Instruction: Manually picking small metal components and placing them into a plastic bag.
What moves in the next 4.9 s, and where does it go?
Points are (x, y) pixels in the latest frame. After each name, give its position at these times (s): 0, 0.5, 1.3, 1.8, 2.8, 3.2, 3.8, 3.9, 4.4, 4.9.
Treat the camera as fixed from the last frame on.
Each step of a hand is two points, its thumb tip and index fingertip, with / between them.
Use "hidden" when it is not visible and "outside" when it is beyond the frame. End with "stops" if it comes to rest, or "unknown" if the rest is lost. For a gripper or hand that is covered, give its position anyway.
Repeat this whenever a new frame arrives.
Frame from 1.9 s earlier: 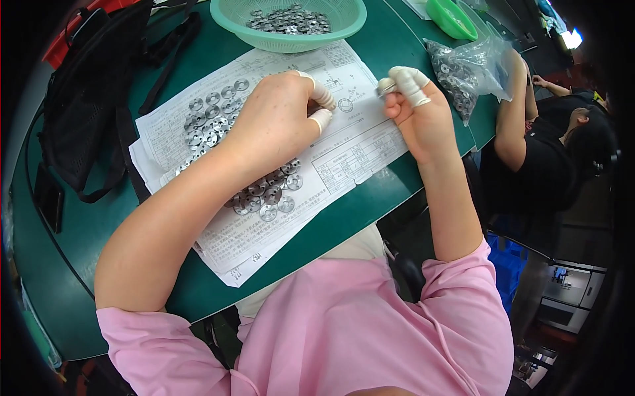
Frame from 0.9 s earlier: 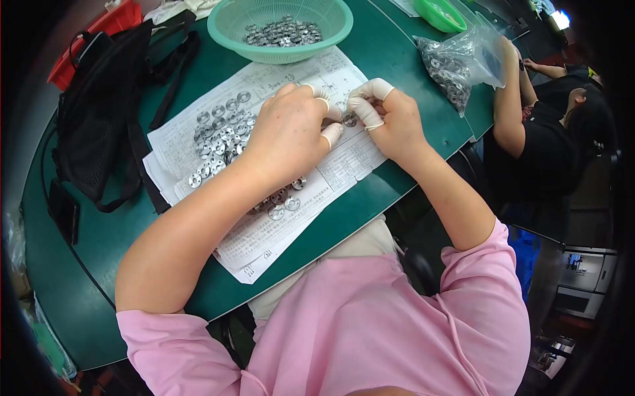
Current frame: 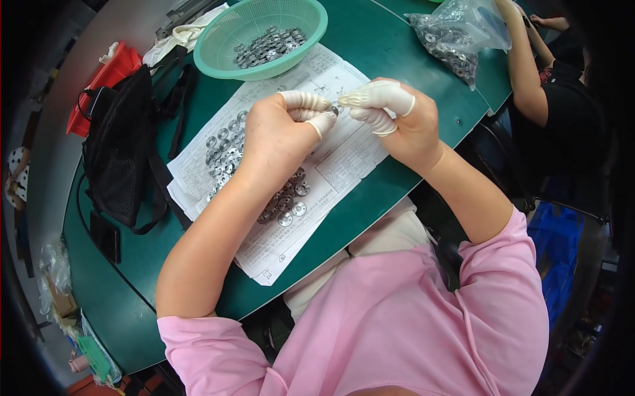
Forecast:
small round metal disc: (332, 111) (330, 126) (336, 124) (351, 103) (382, 62) (340, 124) (342, 122) hidden hidden hidden
left hand: (327, 119)/(325, 113) (321, 132)/(323, 122) (325, 129)/(322, 120) (321, 126)/(319, 122) (316, 119)/(317, 114) (319, 121)/(319, 112) (334, 128)/(332, 123) (334, 128)/(331, 124) (332, 129)/(329, 126) (330, 129)/(329, 121)
right hand: (351, 108)/(352, 100) (349, 100)/(349, 94) (337, 116)/(339, 109) (337, 117)/(338, 111) (396, 49)/(383, 55) (347, 112)/(344, 107) (345, 115)/(344, 106) (347, 114)/(348, 107) (344, 119)/(353, 112) (338, 114)/(347, 107)

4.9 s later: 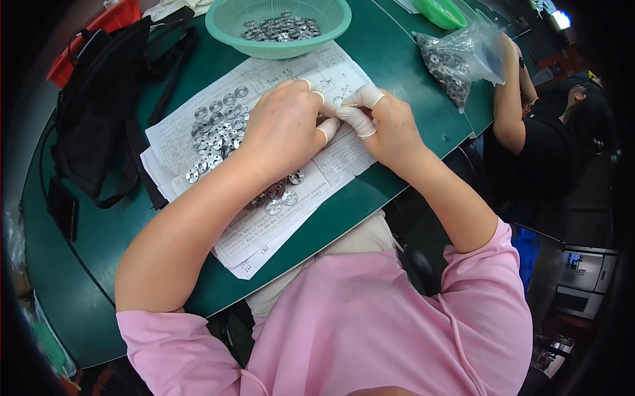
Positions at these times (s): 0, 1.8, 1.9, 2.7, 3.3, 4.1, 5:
left hand: (328, 123)/(328, 115) (320, 117)/(324, 108) (321, 118)/(325, 109) (336, 133)/(341, 123) (335, 137)/(345, 121) stops
right hand: (340, 111)/(349, 106) (382, 90)/(373, 97) (372, 97)/(368, 100) (368, 104)/(360, 98) (360, 94)/(357, 90) (358, 93)/(357, 88) (352, 96)/(352, 93)

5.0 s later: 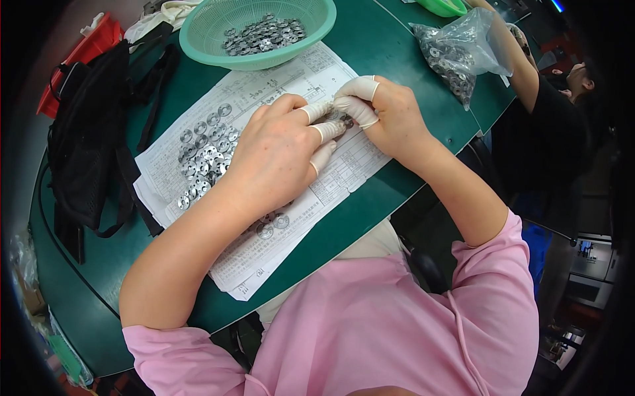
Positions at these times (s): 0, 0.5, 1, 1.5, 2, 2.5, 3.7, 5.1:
small round metal disc: (346, 122) (348, 121) (346, 122) (347, 123) (374, 101) hidden (340, 134) (342, 133)
left hand: (326, 148)/(336, 130) (328, 146)/(335, 129) (327, 146)/(332, 128) (324, 139)/(330, 120) (317, 127)/(319, 115) (310, 126)/(317, 113) (316, 147)/(331, 133) (316, 154)/(325, 142)
right hand: (344, 102)/(343, 97) (359, 105)/(356, 104) (351, 110)/(353, 105) (352, 109)/(354, 106) (394, 85)/(374, 92) unknown

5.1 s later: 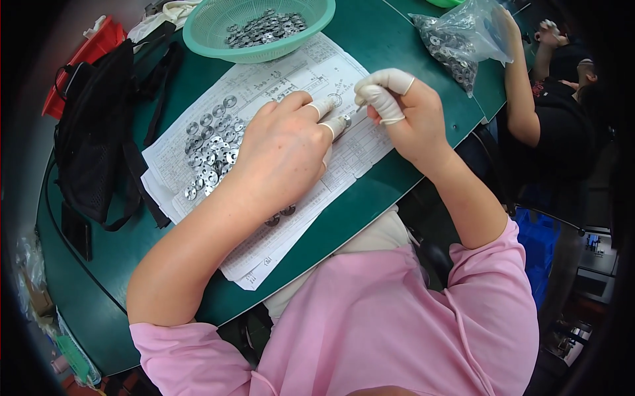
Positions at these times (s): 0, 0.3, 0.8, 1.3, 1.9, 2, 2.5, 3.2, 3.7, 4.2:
small round metal disc: (345, 121) (346, 118) (345, 118) (345, 119) (334, 113) stops
left hand: (321, 142)/(329, 130) (319, 142)/(323, 133) (319, 137)/(329, 126) (318, 130)/(333, 116) (312, 132)/(312, 121) (319, 136)/(320, 126) (314, 135)/(318, 124) (320, 143)/(318, 131) (320, 135)/(317, 123) (318, 132)/(317, 120)
right hand: (357, 94)/(356, 93) (353, 105)/(351, 103) (344, 115)/(346, 111) (355, 103)/(352, 102) (369, 87)/(360, 88) (360, 99)/(353, 99) (341, 124)/(343, 119) (334, 132)/(340, 124) (340, 129)/(338, 125) (330, 141)/(334, 133)

